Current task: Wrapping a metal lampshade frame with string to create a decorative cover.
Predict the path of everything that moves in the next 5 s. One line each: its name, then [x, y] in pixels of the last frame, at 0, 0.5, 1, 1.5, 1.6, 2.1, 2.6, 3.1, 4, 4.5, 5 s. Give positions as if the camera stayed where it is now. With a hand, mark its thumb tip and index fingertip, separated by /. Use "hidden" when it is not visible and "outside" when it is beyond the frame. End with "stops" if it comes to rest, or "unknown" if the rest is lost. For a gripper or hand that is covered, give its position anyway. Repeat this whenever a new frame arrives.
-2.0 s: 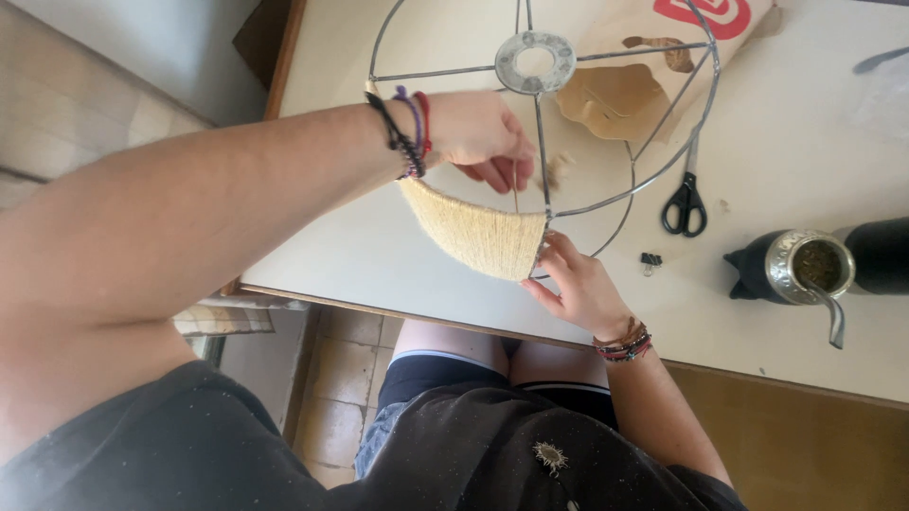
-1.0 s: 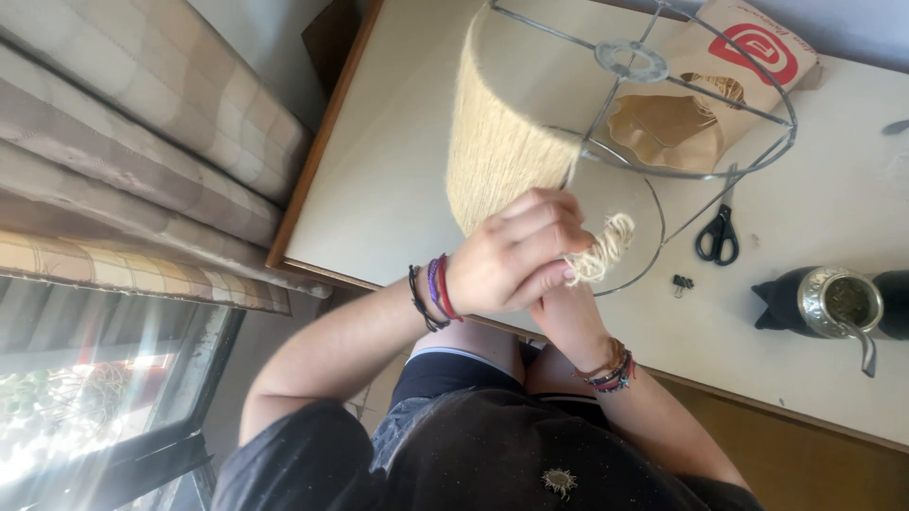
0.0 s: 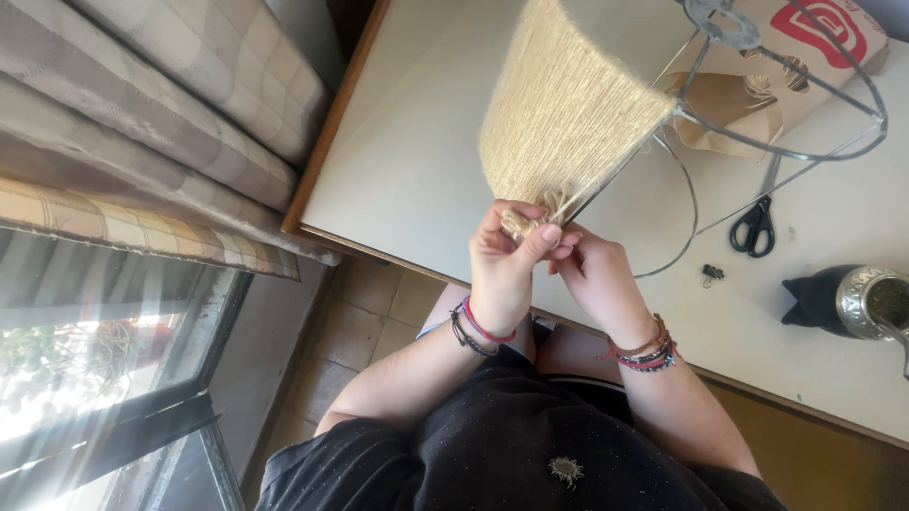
wire lampshade frame partly wrapped in string: [650, 114] [649, 104] [659, 91] [668, 82] [663, 82] [682, 80] [699, 73] [708, 69] [702, 73] [675, 93] [668, 112]
small bundle of cream string: [531, 219] [527, 230] [541, 240] [526, 245] [528, 243] [525, 240] [502, 217] hidden hidden hidden hidden
left hand: [556, 230]/[544, 218] [546, 240]/[529, 234] [530, 257]/[533, 243] [525, 264]/[522, 257] [525, 262]/[522, 255] [511, 246]/[512, 239] [460, 214]/[463, 206] [572, 236]/[583, 249] [584, 236]/[588, 197] [581, 192]/[577, 207] [579, 207]/[581, 202]
right hand: [557, 245]/[554, 255] [556, 238]/[554, 249] [565, 232]/[560, 244] [574, 228]/[566, 243] [569, 228]/[567, 246] [598, 208]/[595, 226] [628, 191]/[623, 216] [632, 183]/[631, 218] [610, 203]/[606, 223] [580, 235]/[599, 221] [573, 231]/[556, 228]

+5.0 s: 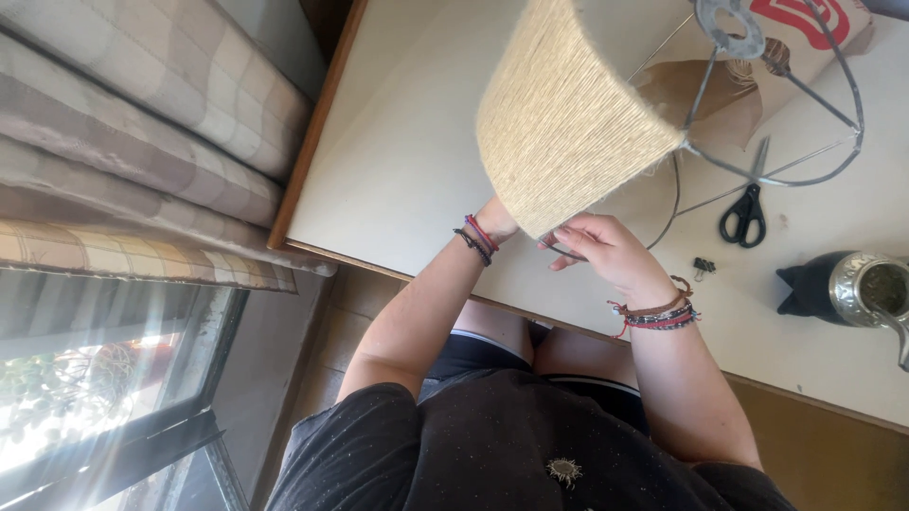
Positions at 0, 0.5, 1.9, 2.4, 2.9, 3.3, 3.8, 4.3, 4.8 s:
wire lampshade frame partly wrapped in string: [639, 106] [640, 110] [596, 104] [595, 97] [589, 104] [587, 113] [593, 129] stops
small bundle of cream string: hidden hidden [585, 141] [604, 197] [545, 289] [587, 292] [578, 289] [569, 287] [562, 285]
left hand: [564, 205]/[566, 199] [509, 239]/[504, 230] [553, 155]/[552, 177] [584, 205]/[594, 193] [548, 285]/[561, 277] [553, 257]/[562, 259] [543, 248]/[550, 240] [535, 261]/[534, 246] [529, 244]/[546, 266]
right hand: [556, 230]/[539, 228] [559, 217]/[556, 233] [584, 236]/[592, 247] [595, 186]/[608, 203] [589, 200]/[599, 202] [582, 206]/[595, 203] [603, 251]/[599, 247] [538, 258]/[539, 243] [571, 284]/[573, 276]

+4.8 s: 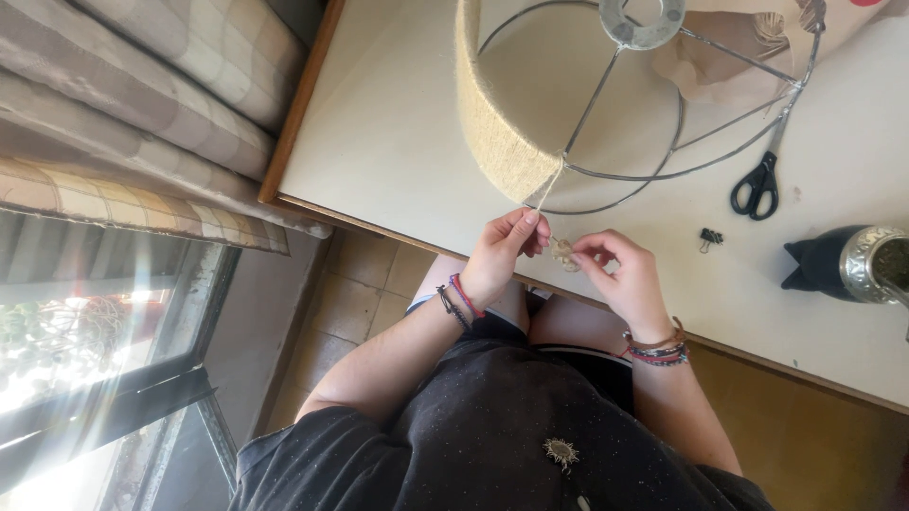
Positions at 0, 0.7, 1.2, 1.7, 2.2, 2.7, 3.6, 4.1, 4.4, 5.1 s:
wire lampshade frame partly wrapped in string: [614, 78] [614, 78] [614, 78] [614, 78] [607, 78] [626, 69] [664, 72] [659, 62] [667, 69] [656, 81]
small bundle of cream string: [564, 254] [696, 230] [680, 228] [581, 263] [519, 291] hidden hidden hidden [542, 298] [542, 298]
left hand: [532, 209]/[548, 233] [532, 234]/[529, 235] [521, 223]/[527, 240] [496, 231]/[501, 217] [515, 233]/[527, 240] [540, 219]/[537, 231] [561, 221]/[560, 238] [531, 220]/[523, 212] [588, 144]/[571, 121] [652, 107]/[606, 120]
right hand: [573, 254]/[575, 245] [707, 232]/[708, 227] [701, 230]/[702, 224] [644, 245]/[644, 240] [602, 157]/[607, 154] [721, 56]/[729, 62] [579, 240]/[590, 224] [579, 241]/[580, 219] [577, 244]/[585, 232] [628, 156]/[616, 122]

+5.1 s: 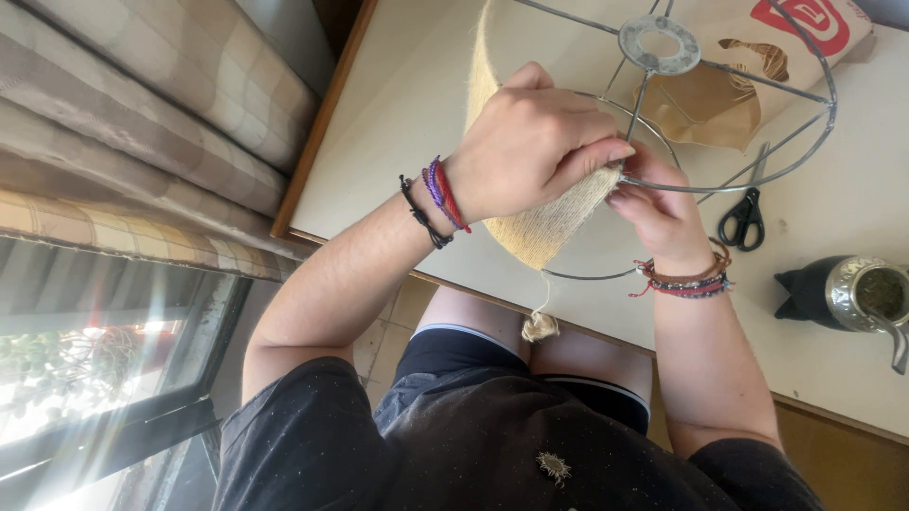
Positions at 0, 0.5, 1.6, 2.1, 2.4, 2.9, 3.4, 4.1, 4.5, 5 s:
wire lampshade frame partly wrapped in string: [632, 125] [613, 119] [607, 114] [613, 104] [619, 107] [625, 104] [635, 103] [631, 102] [645, 100] [636, 95]
small bundle of cream string: [540, 326] [522, 296] hidden [618, 90] [533, 383] hidden hidden [491, 309] hidden hidden
left hand: [624, 147]/[587, 158] [580, 163]/[571, 176] [633, 148]/[628, 165] [557, 330]/[556, 327] [507, 270]/[527, 268] [529, 233]/[533, 245] [534, 225]/[535, 250] [547, 208]/[551, 205] [565, 214]/[558, 217] [645, 128]/[615, 129]
right hand: [614, 190]/[602, 160] [572, 222]/[580, 114] [624, 169]/[635, 170] [650, 131]/[651, 134] [658, 126]/[663, 131] [669, 115]/[675, 121] [563, 225]/[560, 218] [562, 246]/[558, 236] [574, 248]/[584, 242] [623, 192]/[633, 139]

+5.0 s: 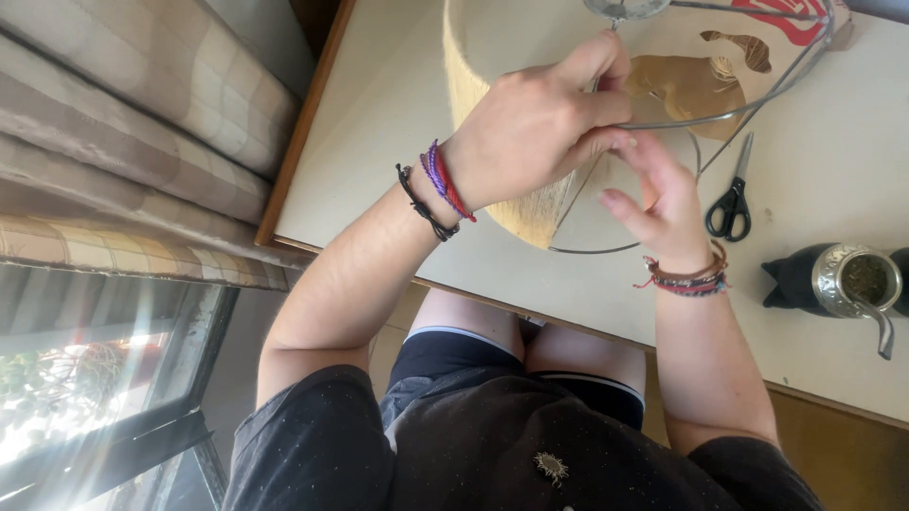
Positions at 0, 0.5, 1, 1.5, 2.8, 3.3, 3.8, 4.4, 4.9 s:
wire lampshade frame partly wrapped in string: [618, 92] [602, 96] [605, 109] [603, 109] [626, 111] [610, 110] [606, 105] [619, 110] [623, 121]
small bundle of cream string: hidden hidden hidden [633, 90] [520, 304] hidden hidden hidden [653, 76]
left hand: [627, 126]/[597, 129] [644, 143]/[606, 165] [635, 129]/[617, 144] [580, 149]/[586, 170] [535, 256]/[531, 284] [537, 240]/[541, 247] [518, 269]/[515, 250] [610, 154]/[612, 149] [634, 153]/[621, 171]
right hand: [608, 190]/[616, 137] [703, 166]/[660, 64] [697, 173]/[720, 157] [651, 164]/[661, 160] [623, 220]/[634, 210] [547, 273]/[553, 249] [544, 277]/[545, 235] [568, 249]/[578, 192] [619, 204]/[658, 100]

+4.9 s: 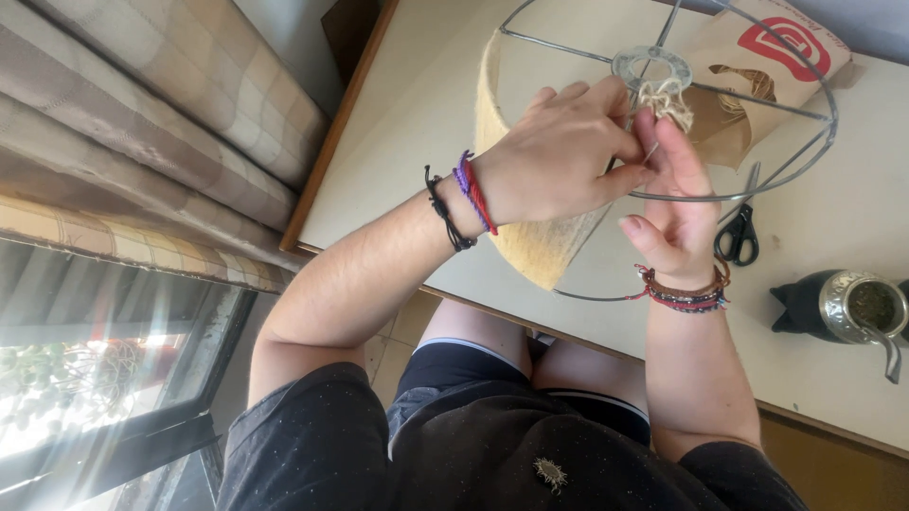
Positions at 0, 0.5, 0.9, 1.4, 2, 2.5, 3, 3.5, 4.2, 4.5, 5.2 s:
wire lampshade frame partly wrapped in string: [636, 142] [621, 149] [619, 148] [619, 136] [631, 142] [640, 135] [636, 134] [636, 150] [632, 152] [632, 156] [623, 166]
small bundle of cream string: [665, 102] [649, 145] [605, 128] hidden hidden hidden hidden hidden [673, 144] [674, 154] [701, 221]
left hand: [646, 171]/[634, 188] [627, 162]/[621, 178] [570, 177]/[581, 197] [503, 304]/[511, 287] [523, 274]/[540, 268] [546, 266]/[551, 274] [482, 243]/[487, 229] [647, 189]/[640, 182] [640, 181]/[613, 201] [644, 182]/[638, 189] [614, 226]/[607, 223]
right hand: [631, 219]/[669, 124] [697, 223]/[701, 209] [632, 202]/[654, 203] [688, 152]/[709, 167] [689, 168]/[708, 169] [546, 276]/[553, 270] [545, 285]/[543, 266] [564, 278]/[575, 250] [622, 221]/[654, 151] [645, 233]/[682, 176] [724, 210]/[719, 214]

